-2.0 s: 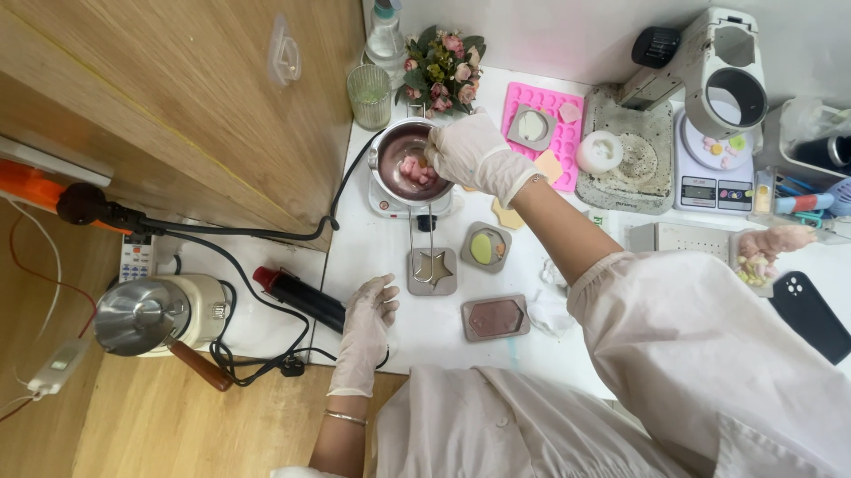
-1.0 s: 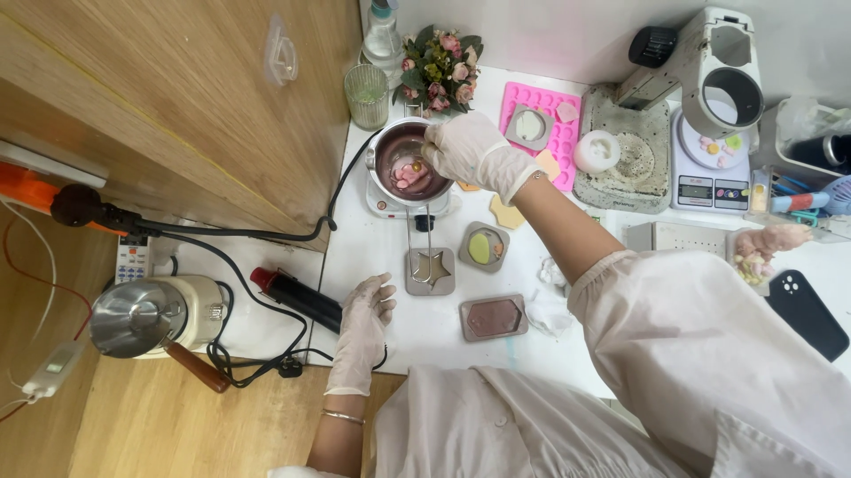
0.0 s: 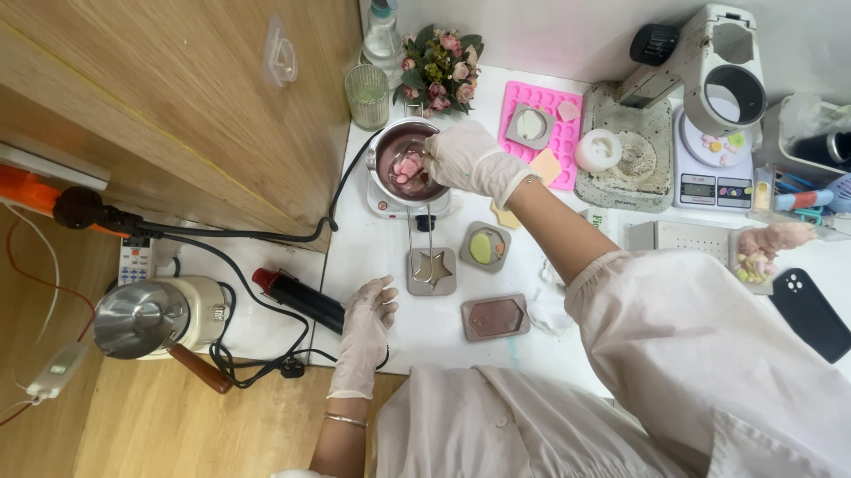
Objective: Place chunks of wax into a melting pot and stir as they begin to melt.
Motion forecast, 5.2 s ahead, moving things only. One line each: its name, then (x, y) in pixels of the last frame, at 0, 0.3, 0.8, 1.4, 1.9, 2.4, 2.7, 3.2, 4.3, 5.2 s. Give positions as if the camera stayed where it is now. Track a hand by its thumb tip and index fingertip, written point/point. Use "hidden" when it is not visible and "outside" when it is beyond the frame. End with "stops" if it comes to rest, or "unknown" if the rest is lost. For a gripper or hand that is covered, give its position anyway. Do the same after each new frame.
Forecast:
pink wax chunks: (406, 167) (407, 172) (409, 172) (413, 170) (408, 166) (414, 174) (405, 160) (404, 150) (391, 167) (425, 187)
left hand: (377, 282)/(387, 281) (376, 281)/(388, 279) (377, 282)/(388, 280) (378, 280)/(390, 279) (388, 272)/(400, 271) (428, 243)/(431, 242) (426, 230)/(439, 241) (428, 237)/(438, 253) (422, 243)/(434, 255) (420, 248)/(430, 253)
right hand: (425, 159)/(437, 158) (432, 139)/(446, 143) (427, 150)/(442, 150) (428, 151)/(443, 149) (428, 148)/(441, 149) (431, 151)/(446, 154) (429, 161)/(438, 161) (427, 185)/(434, 181) (441, 181)/(446, 174) (455, 119)/(465, 127)

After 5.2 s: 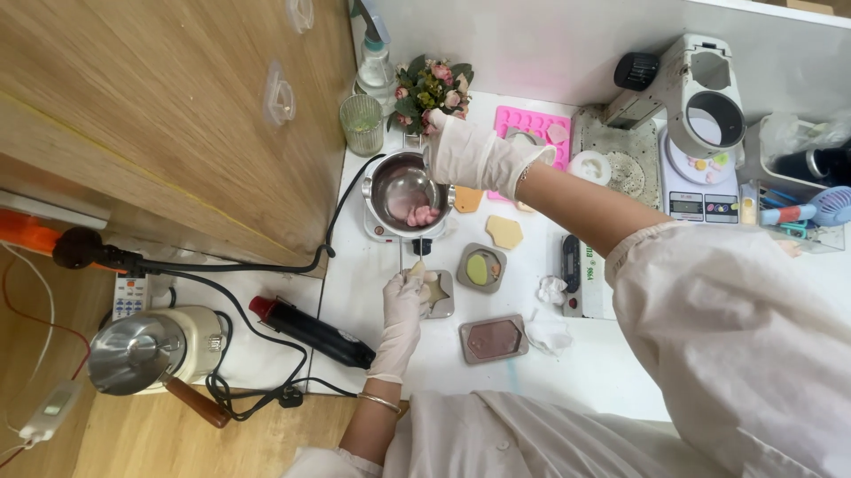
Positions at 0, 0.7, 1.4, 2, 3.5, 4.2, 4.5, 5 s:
thin gold stirring spoon: (429, 183) (414, 185) (414, 190) (413, 193) (414, 191) (406, 199) (409, 189) (417, 189)
pink wax chunks: (422, 215) (389, 202) (421, 181) (392, 195) (388, 190) (401, 209) (396, 191) (404, 207)
left hand: (418, 274)/(428, 279) (417, 265)/(429, 279) (419, 266)/(421, 270) (422, 261)/(431, 274) stops
right hand: (449, 148)/(458, 156) (453, 192)/(452, 184) (426, 218)/(428, 210) (441, 206)/(445, 208) (437, 210)/(442, 214) (426, 212)/(425, 206) (425, 219)/(424, 215) (421, 211)/(417, 210)

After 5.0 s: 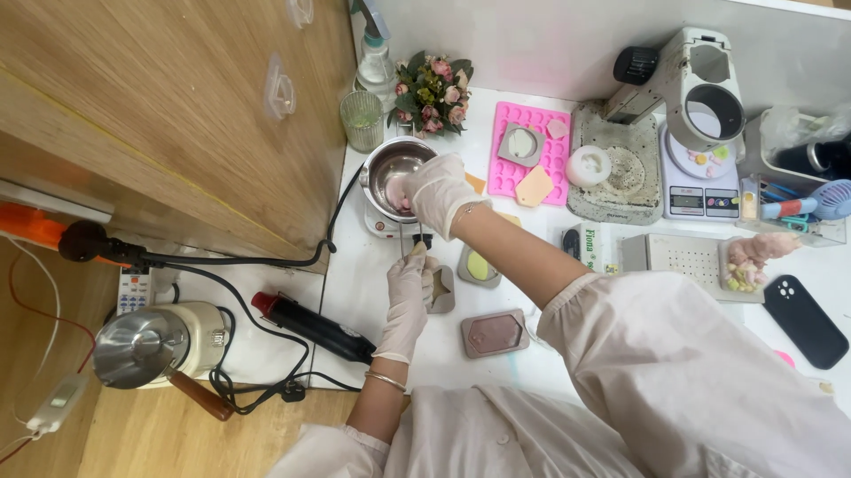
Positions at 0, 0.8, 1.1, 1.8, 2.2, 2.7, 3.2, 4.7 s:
thin gold stirring spoon: (418, 182) (433, 182) (433, 200) (417, 203) (419, 193) (418, 186) (417, 192) (424, 186)
right hand: (421, 204)/(417, 203) (433, 195)/(436, 186) (438, 203)/(439, 194) (429, 216)/(423, 202) (427, 210)/(423, 203) (427, 204)/(426, 197) (431, 205)/(426, 196) (434, 194)/(431, 190)

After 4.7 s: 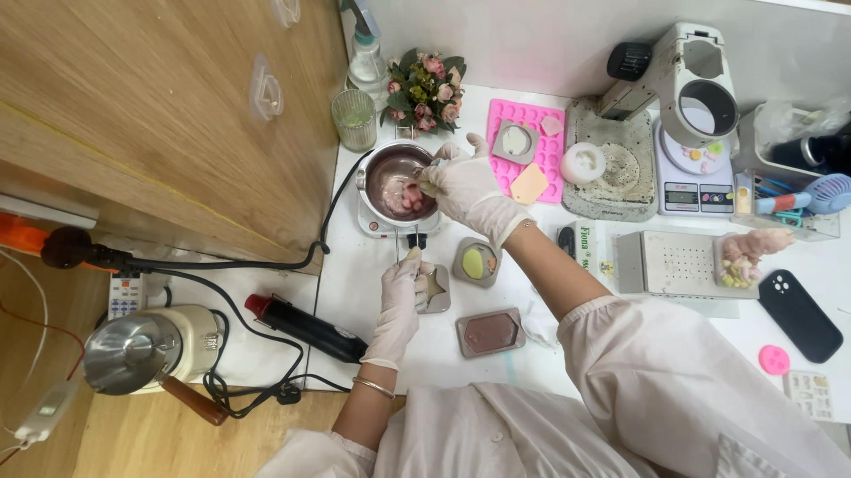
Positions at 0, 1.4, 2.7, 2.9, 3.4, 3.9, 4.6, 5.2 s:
right hand: (428, 191)/(424, 187) (428, 196)/(426, 191) (439, 174)/(438, 170) (437, 176)/(438, 171) (426, 182)/(427, 180) (419, 202)/(418, 193) (414, 203)/(421, 198) (443, 191)/(440, 184)

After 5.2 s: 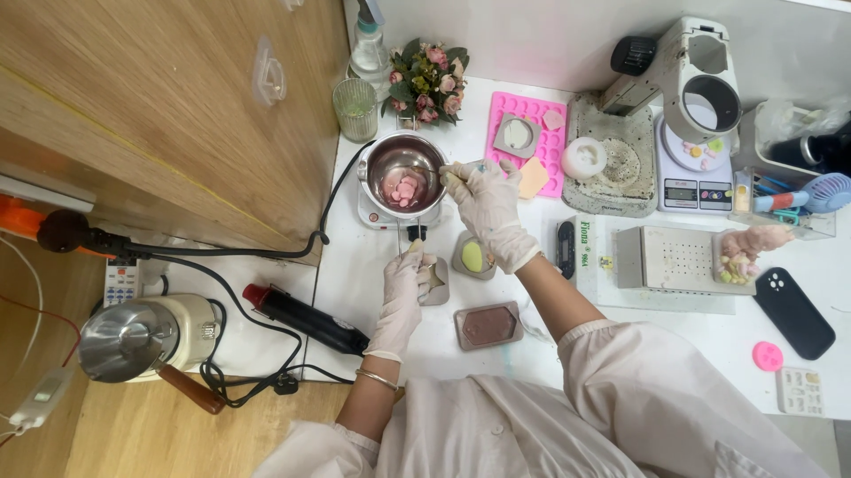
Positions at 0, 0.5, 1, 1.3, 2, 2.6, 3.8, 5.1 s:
thin gold stirring spoon: (436, 173) (427, 193) (421, 178) (430, 185) (424, 184) (429, 190) (415, 188) (417, 175)
right hand: (445, 182)/(443, 175) (433, 200)/(433, 192) (429, 186)/(433, 187) (437, 189)/(436, 181) (431, 197)/(428, 186) (440, 198)/(436, 189) (422, 198)/(425, 195) (420, 208)/(418, 196)

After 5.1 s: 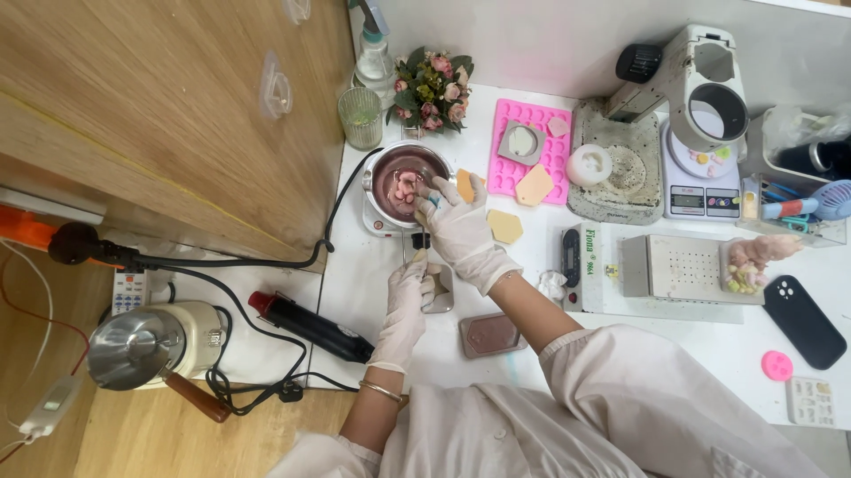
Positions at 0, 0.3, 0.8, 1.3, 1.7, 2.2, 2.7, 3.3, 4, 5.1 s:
thin gold stirring spoon: (419, 183) (435, 212) (435, 217) (448, 202) (441, 210) (433, 211) (432, 213) (444, 210) (450, 211) (461, 191)
pink wax chunks: (404, 187) (417, 199) (412, 200) (414, 200) (418, 196) (412, 195) (419, 194) (424, 190) (427, 186) (425, 197)
right hand: (421, 216)/(419, 204) (442, 240)/(438, 212) (454, 246)/(453, 231) (458, 214)/(463, 213) (452, 212)/(460, 216) (447, 210)/(454, 213) (458, 219)/(461, 224) (471, 211)/(480, 217) (480, 215)/(488, 215) (486, 202)/(491, 201)

